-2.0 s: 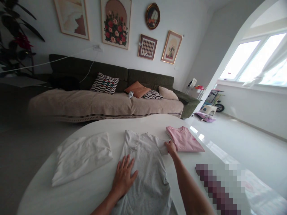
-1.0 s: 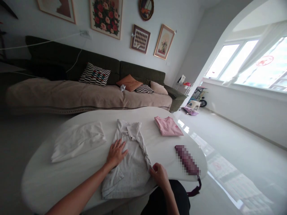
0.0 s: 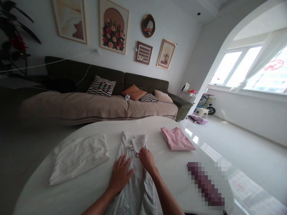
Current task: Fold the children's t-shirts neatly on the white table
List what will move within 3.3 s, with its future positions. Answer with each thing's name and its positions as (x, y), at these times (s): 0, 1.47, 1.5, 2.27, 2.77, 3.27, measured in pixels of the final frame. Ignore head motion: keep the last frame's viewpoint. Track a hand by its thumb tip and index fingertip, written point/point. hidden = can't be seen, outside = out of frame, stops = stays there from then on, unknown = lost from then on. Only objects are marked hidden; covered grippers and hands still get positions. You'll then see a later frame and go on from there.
left hand: (132, 170)/(130, 159) (132, 170)/(131, 158) (132, 170)/(131, 159) (142, 187)/(148, 180) (128, 174)/(128, 161) (127, 175)/(127, 162)
right hand: (141, 153)/(140, 153) (140, 207)/(141, 196) outside/(140, 202) outside/(134, 203) (139, 212)/(139, 191) (139, 145)/(138, 147)

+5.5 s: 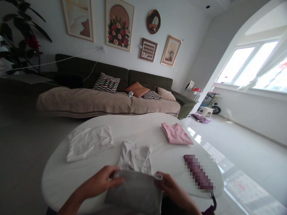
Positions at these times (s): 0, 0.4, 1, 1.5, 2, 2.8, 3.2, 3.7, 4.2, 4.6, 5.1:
light grey t-shirt with blue print: (135, 178) (136, 163) (135, 163) (134, 164) (138, 145) (137, 159) (137, 165) (144, 167) (144, 168) (144, 169) (140, 172)
right hand: (155, 182)/(153, 184) (150, 144)/(150, 146) (149, 147)/(146, 142) (149, 148)/(149, 144) unknown

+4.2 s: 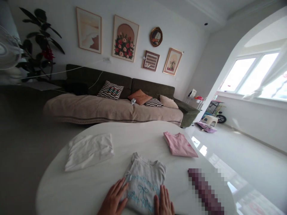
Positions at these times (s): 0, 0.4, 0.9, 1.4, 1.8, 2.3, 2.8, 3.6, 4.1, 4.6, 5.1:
light grey t-shirt with blue print: (144, 182) (145, 184) (140, 187) (149, 183) (185, 148) (183, 142) (178, 143) (182, 145) stops
white t-shirt: (90, 150) (90, 150) (90, 150) (90, 150) (90, 150) (90, 150) (90, 150) (103, 157) (135, 189) (135, 192) (142, 161)
left hand: (125, 201)/(129, 184) (130, 179)/(129, 171) (129, 183)/(127, 175) (150, 189)/(149, 176) (131, 178)/(134, 168) unknown
right hand: (155, 197)/(158, 186) (161, 191)/(163, 190) (159, 181)/(155, 174) (150, 181)/(151, 183) (183, 143)/(184, 147) (176, 136)/(177, 136) (173, 143)/(175, 139) (141, 179)/(138, 175) (153, 171)/(150, 161) (168, 194)/(165, 190) unknown

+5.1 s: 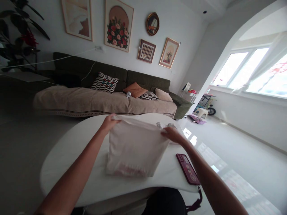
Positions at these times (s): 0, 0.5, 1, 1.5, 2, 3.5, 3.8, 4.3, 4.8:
white t-shirt: (135, 148) (134, 132) (130, 156) (129, 156) (135, 122) (125, 149) (124, 155) stops
left hand: (121, 120)/(118, 118) (108, 139)/(111, 133) (99, 182)/(101, 179) (95, 173)/(95, 171) (105, 110)/(105, 110) (93, 158)/(93, 155) (98, 164)/(99, 159) (117, 156)/(116, 147) (116, 148)/(118, 145)

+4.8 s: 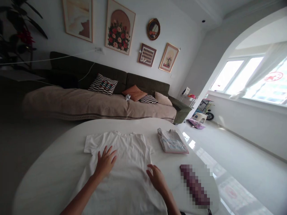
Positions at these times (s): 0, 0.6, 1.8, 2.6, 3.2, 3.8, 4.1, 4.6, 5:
white t-shirt: (124, 173) (124, 163) (121, 163) (122, 169) stops
left hand: (113, 161)/(115, 157) (117, 160)/(119, 151) (109, 138)/(111, 134) (117, 145)/(115, 138) (115, 162)/(115, 152) (107, 183)/(107, 168) (106, 193)/(105, 175) (99, 186)/(98, 173) (107, 164)/(105, 154)
right hand: (148, 174)/(147, 170) (146, 144)/(148, 144) (146, 144)/(145, 139) (141, 146)/(143, 141) (141, 162)/(145, 154) (146, 179)/(152, 168) (145, 181)/(151, 169) (132, 190)/(139, 176) (130, 189)/(137, 176)

